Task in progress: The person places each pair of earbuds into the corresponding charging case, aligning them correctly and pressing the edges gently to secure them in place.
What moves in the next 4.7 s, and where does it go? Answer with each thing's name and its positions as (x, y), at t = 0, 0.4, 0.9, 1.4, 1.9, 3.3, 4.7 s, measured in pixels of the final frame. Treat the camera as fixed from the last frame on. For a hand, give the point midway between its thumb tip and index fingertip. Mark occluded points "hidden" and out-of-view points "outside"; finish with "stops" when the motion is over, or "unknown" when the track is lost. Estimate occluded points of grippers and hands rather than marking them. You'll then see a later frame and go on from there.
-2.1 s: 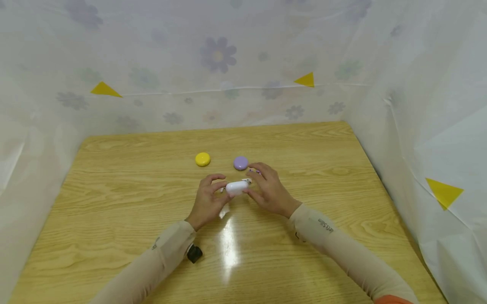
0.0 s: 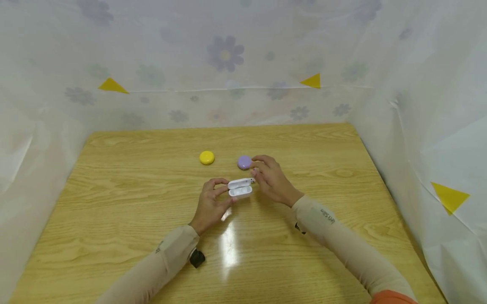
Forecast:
right hand: (254, 172) (256, 171) (256, 179) (254, 178) (253, 181) (265, 174) (261, 182)

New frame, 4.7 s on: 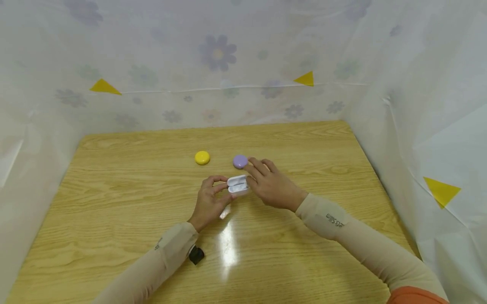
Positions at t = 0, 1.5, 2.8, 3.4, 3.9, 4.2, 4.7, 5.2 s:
white charging case: (238, 186) (237, 185) (238, 185) (237, 185) (227, 175) (223, 168) (220, 165) (219, 165)
white earbud: hidden hidden (243, 186) (243, 186) (233, 175) (228, 169) (225, 165) (224, 165)
left hand: (237, 192) (237, 190) (236, 190) (235, 190) (224, 180) (220, 173) (216, 169) (215, 169)
right hand: (256, 181) (249, 182) (253, 184) (257, 181) (250, 184) (242, 185) (229, 184) (226, 186)

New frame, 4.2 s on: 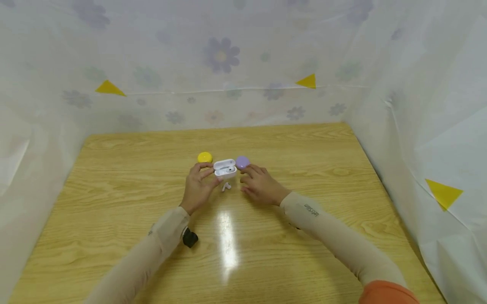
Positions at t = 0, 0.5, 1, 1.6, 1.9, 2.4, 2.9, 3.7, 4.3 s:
white earbud: (227, 187) (227, 187) (225, 190) (229, 190) (231, 191) (243, 183) (242, 161) (222, 170) (222, 170)
right hand: (244, 185) (231, 185) (228, 186) (233, 188) (234, 188) (246, 182) (245, 162) (226, 169) (226, 170)

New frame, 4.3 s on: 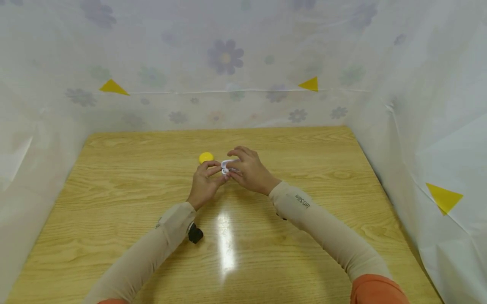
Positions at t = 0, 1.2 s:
right hand: (229, 171) (241, 168)

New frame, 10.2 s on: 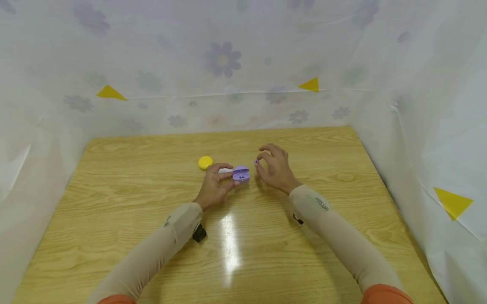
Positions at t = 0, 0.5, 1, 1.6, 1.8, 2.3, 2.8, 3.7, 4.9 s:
purple earbud: (257, 162) (248, 164) (242, 169) (239, 174) stops
right hand: (258, 163) (250, 165) (245, 171) (243, 173) (243, 174) (242, 176) (255, 157) (265, 178) (260, 180)

